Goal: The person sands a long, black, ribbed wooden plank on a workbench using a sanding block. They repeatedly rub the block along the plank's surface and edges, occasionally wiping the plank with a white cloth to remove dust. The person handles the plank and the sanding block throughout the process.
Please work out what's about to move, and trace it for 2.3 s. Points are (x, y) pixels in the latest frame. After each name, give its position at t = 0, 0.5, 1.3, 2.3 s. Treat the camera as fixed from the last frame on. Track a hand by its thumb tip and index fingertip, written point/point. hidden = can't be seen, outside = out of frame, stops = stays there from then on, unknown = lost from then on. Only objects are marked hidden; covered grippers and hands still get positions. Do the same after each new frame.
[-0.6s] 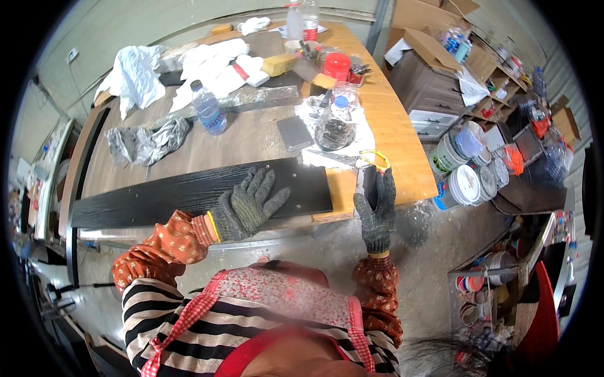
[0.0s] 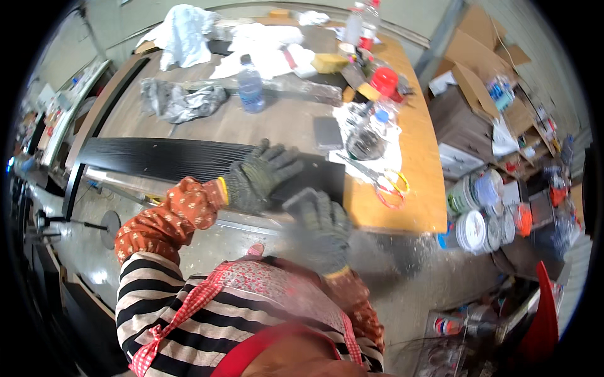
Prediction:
long black ribbed wooden plank: (203, 165) (189, 161) (196, 161) (163, 159)
dark sanding block: (300, 203) (357, 182) (361, 197) (300, 145)
left hand: (279, 208)/(301, 166) (288, 201)/(306, 167) (187, 189)/(187, 139) (191, 179)/(192, 134)
right hand: (307, 223)/(315, 201) (349, 192)/(374, 165) (351, 207)/(374, 187) (292, 160)/(313, 129)

